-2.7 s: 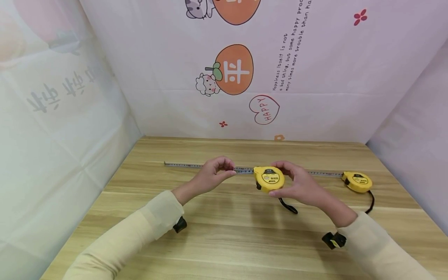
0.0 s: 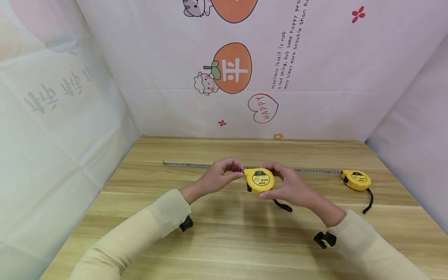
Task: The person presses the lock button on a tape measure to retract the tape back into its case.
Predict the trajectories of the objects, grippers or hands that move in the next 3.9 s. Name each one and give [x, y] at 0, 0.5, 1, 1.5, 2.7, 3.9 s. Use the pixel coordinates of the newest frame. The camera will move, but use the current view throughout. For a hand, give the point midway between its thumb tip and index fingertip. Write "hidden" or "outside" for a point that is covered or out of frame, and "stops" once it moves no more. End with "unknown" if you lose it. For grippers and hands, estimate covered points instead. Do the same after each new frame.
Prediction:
yellow tape measure: [260, 180] [259, 180] [260, 179] [259, 177] [252, 182] [246, 192]
left hand: [248, 173] [249, 173] [249, 173] [252, 176] [248, 183] [244, 193]
right hand: [264, 182] [263, 183] [263, 181] [262, 179] [256, 185] [250, 195]

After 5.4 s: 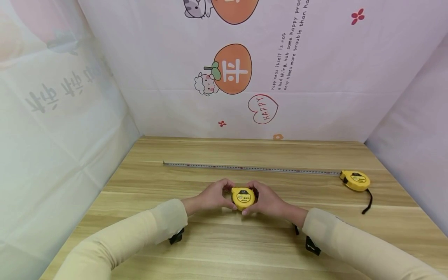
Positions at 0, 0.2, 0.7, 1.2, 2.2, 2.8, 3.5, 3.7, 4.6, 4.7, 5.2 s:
left hand: [241, 198] [241, 199] [240, 199] [240, 199] [240, 196] [231, 182] [197, 166] [190, 164] [170, 160] stops
right hand: [247, 201] [246, 202] [246, 202] [246, 202] [247, 198] [258, 181] [300, 160] [311, 159] [346, 166] [347, 168] [350, 175]

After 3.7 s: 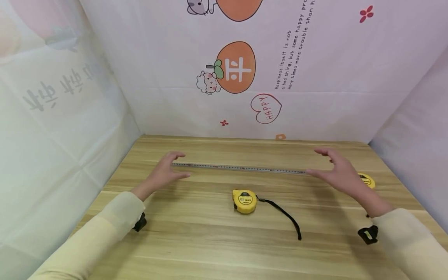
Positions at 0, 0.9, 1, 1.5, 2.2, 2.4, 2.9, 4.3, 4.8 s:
left hand: [191, 165] [171, 160] [171, 161] [170, 163] [172, 164] [172, 164] [171, 165] [169, 163] [166, 160]
right hand: [315, 160] [351, 168] [352, 170] [354, 176] [354, 180] [353, 181] [352, 181] [356, 179] [357, 173]

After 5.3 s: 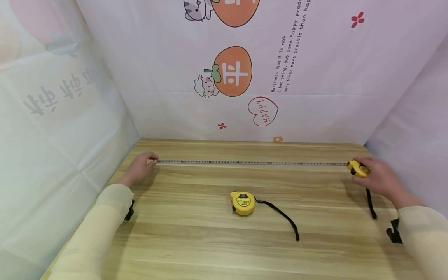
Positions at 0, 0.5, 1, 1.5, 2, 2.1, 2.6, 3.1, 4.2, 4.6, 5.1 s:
yellow tape measure: [359, 169] [364, 165] [369, 162] [373, 159] [374, 157] [374, 157] [376, 159] [376, 159] [371, 159] stops
left hand: [162, 160] [159, 157] [157, 153] stops
right hand: [357, 169] [362, 163] [368, 161] [372, 159] [372, 157] [371, 157] [369, 158] [367, 164] [366, 170] [365, 157] [367, 160]

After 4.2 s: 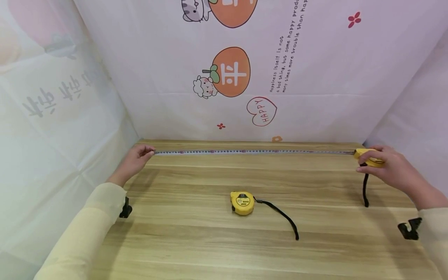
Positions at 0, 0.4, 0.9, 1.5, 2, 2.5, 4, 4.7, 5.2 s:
yellow tape measure: [370, 158] [369, 157] [371, 157] [371, 157] [369, 158] [368, 157] [362, 158] [357, 157] [355, 157]
right hand: [364, 169] [363, 156] [365, 159] [366, 158] [364, 158] [363, 158] [363, 158] [360, 157] [358, 158]

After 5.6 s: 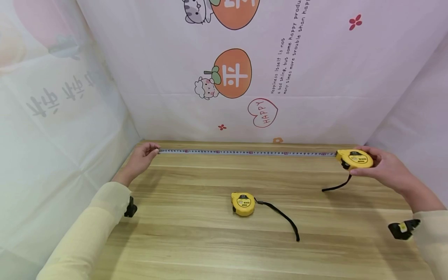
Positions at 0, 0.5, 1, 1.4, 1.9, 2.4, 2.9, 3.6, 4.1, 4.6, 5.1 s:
yellow tape measure: [355, 159] [352, 160] [348, 161] [348, 160] [344, 159] [342, 159] [341, 158] [340, 159] [338, 160] [335, 159] [332, 158]
left hand: [163, 149] [164, 149] [166, 149] [166, 149] [170, 149] [172, 150] [176, 150] [178, 150] [180, 150] [182, 150] [185, 150]
right hand: [358, 160] [357, 160] [353, 160] [353, 160] [349, 161] [346, 160] [346, 159] [344, 160] [342, 160] [340, 159] [337, 158]

